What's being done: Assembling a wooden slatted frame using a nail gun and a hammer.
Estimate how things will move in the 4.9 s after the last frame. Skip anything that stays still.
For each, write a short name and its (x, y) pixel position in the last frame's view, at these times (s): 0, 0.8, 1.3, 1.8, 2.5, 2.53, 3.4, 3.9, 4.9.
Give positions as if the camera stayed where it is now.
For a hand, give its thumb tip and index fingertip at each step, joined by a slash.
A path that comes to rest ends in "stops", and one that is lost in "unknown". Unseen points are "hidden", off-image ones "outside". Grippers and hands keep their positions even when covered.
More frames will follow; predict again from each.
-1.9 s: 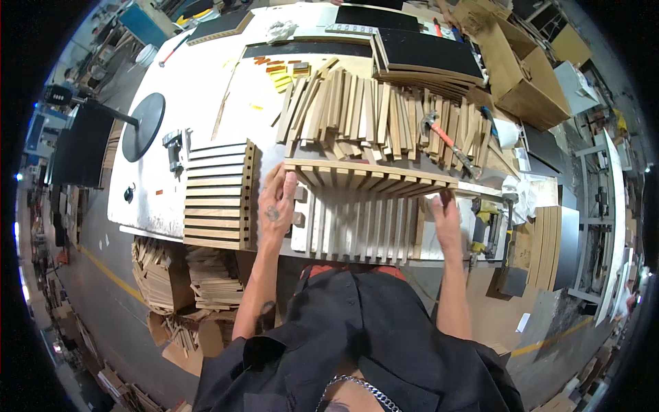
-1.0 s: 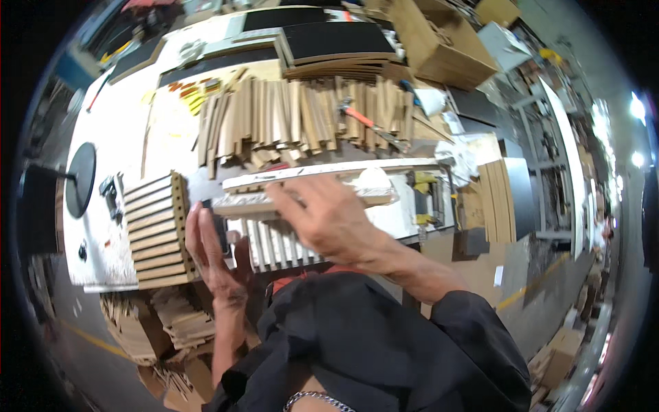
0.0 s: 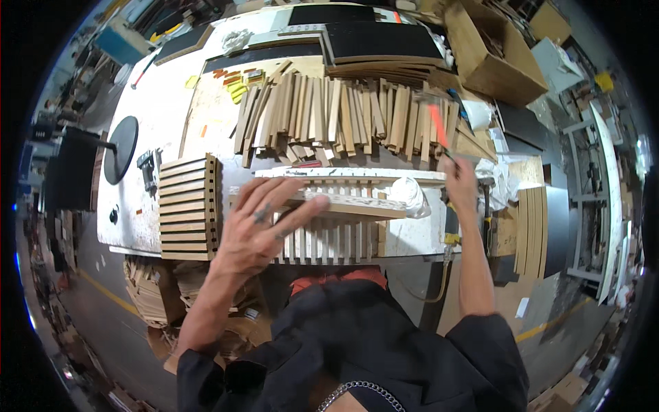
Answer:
wooden slatted panel: (324, 209) (313, 215) (319, 208) (301, 215) (288, 215) (288, 214) (329, 204) (318, 194) (325, 221)
claw hammer with orange handle: (441, 132) (426, 251) (449, 255) (378, 242) (285, 215) (284, 213) (406, 227) (387, 211) (379, 202)
left hand: (286, 214)/(326, 199) (254, 207)/(241, 197) (254, 200)/(246, 189) (258, 203)/(247, 192) (257, 206)/(207, 186) (257, 206)/(207, 186) (251, 198)/(251, 179) (239, 174)/(240, 158) (286, 203)/(286, 203)
right hand: (447, 162)/(451, 160) (433, 257)/(450, 245) (449, 261)/(465, 255) (398, 252)/(409, 237) (306, 230)/(321, 222) (306, 230)/(320, 223) (385, 215)/(396, 199) (383, 209)/(392, 184) (369, 192)/(374, 184)

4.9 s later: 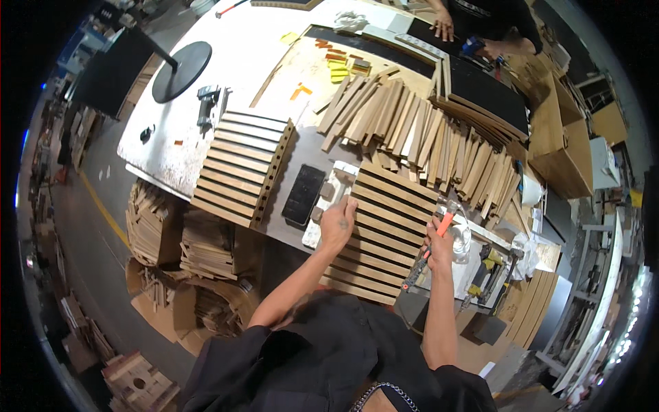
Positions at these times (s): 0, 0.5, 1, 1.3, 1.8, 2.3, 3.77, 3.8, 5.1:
wooden slatted panel: (381, 235) (377, 232) (382, 233) (384, 232) (383, 230) (371, 227) (375, 222) stops
claw hammer with orange handle: (437, 237) (448, 270) (439, 238) (445, 241) (442, 238) (445, 251) (439, 241) (439, 240) (436, 254)
left hand: (356, 205)/(351, 203) (363, 187)/(353, 178) (364, 174)/(355, 170) (364, 173)/(356, 170) (364, 173)/(356, 171) (346, 191)/(342, 188) (353, 190)/(350, 180) (352, 189)/(348, 180) (349, 207)/(344, 191)
right hand: (429, 224)/(432, 218) (461, 254)/(460, 252) (447, 218)/(438, 222) (452, 218)/(444, 222) (446, 219)/(439, 221) (451, 233)/(445, 235) (445, 229)/(438, 230) (443, 227)/(436, 230) (439, 240)/(433, 242)

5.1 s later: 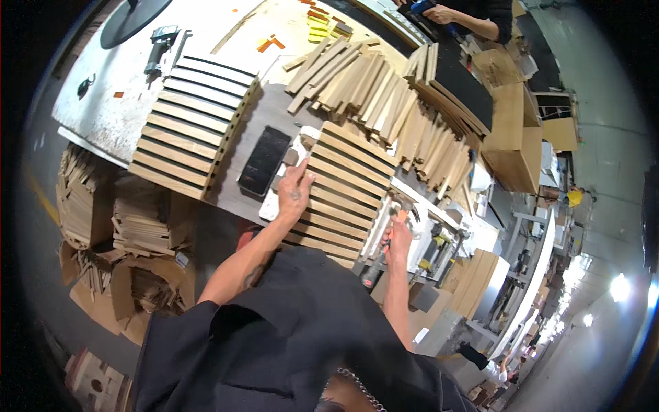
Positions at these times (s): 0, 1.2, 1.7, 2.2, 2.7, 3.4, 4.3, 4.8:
claw hammer with orange handle: (394, 231) (393, 240) (394, 245) (392, 246) (389, 246) (388, 246) (381, 253) (390, 262)
left hand: (312, 177)/(308, 159) (311, 186)/(305, 171) (308, 191)/(298, 178) (308, 193)/(303, 183) (307, 193)/(300, 180) (310, 188)/(302, 177) (304, 198)/(296, 191) (305, 208)/(291, 193)
right hand: (399, 218)/(391, 218) (397, 226)/(391, 223) (400, 232)/(392, 229) (399, 233)/(390, 230) (395, 235)/(385, 232) (392, 234)/(385, 232) (386, 243)/(378, 241) (399, 250)/(390, 245)

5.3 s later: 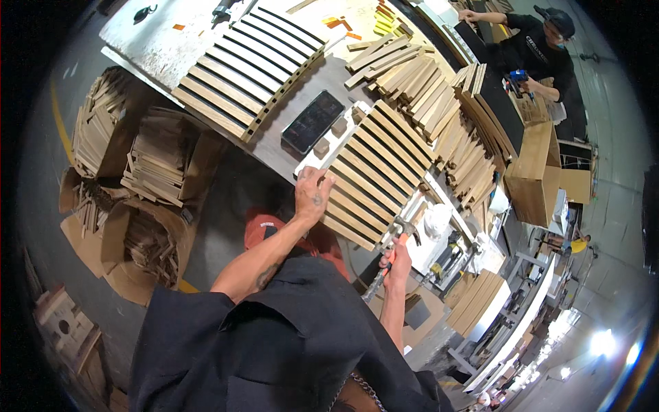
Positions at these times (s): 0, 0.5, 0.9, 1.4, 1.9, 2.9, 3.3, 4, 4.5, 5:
claw hammer with orange handle: (393, 254) (395, 252) (397, 254) (390, 264) (388, 263) (388, 274) (390, 270) (383, 267) (396, 278) (397, 274)
left hand: (333, 179)/(325, 171) (335, 179)/(329, 173) (336, 181)/(325, 170) (325, 193)/(318, 182) (325, 191)/(318, 183) (314, 203)/(311, 189) (314, 202)/(311, 190) (312, 201)/(310, 190) (319, 205)/(313, 189) (317, 202)/(309, 184)
right hand: (402, 243)/(394, 240) (407, 241)/(399, 237) (405, 240)/(397, 241) (394, 253)/(389, 254) (393, 251)/(388, 253) (393, 264)/(386, 262) (394, 257)/(388, 253) (389, 255)/(383, 251) (405, 265)/(398, 261) (402, 265)/(396, 260)

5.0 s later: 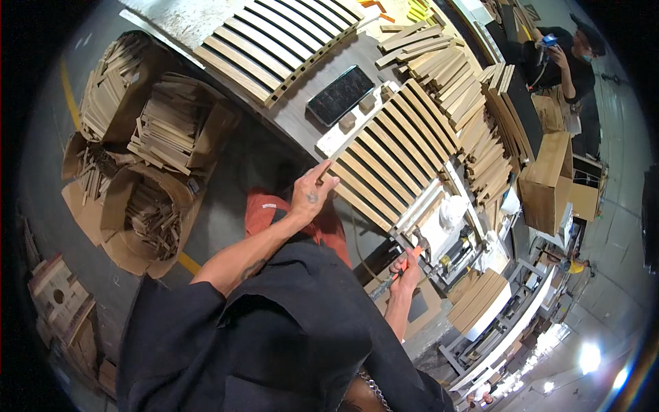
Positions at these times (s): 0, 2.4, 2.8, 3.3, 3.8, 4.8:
wooden slatted panel: (393, 158) (383, 151) (380, 158) (403, 146) (399, 165) (374, 166)
claw hammer with orange handle: (407, 263) (441, 163) (430, 106) hidden hidden (472, 192)
left hand: (336, 179)/(328, 159) (335, 205)/(335, 204) (347, 176)/(345, 180) (424, 123)/(428, 109) (422, 160)/(431, 147) (411, 156)/(419, 147)
right hand: (414, 254)/(408, 248) (432, 158)/(431, 154) (430, 112)/(429, 107) (420, 225)/(419, 218) (429, 247)/(428, 246) (470, 188)/(473, 180)

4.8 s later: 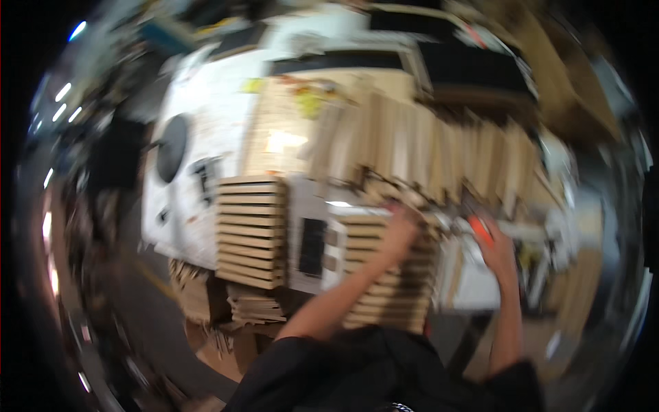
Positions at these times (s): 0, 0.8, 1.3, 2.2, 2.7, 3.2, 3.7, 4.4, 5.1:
claw hammer with orange handle: (483, 233) (464, 210) (472, 279) (465, 307) (471, 269) (468, 271) (395, 233) (436, 249) (468, 247)
left hand: (412, 237)/(414, 223) (427, 242)/(427, 222) (396, 264)/(395, 255) (329, 285)/(333, 286) (364, 245)/(355, 230) (366, 243)/(357, 228) (364, 242)/(357, 233) (369, 241)/(356, 216) (369, 237)/(358, 207)
right hand: (475, 233)/(479, 217) (460, 216)/(456, 199) (471, 260)/(469, 262) (464, 289)/(463, 291) (472, 252)/(471, 250) (468, 251)/(466, 251) (392, 236)/(390, 219) (428, 238)/(427, 235) (467, 232)/(464, 235)

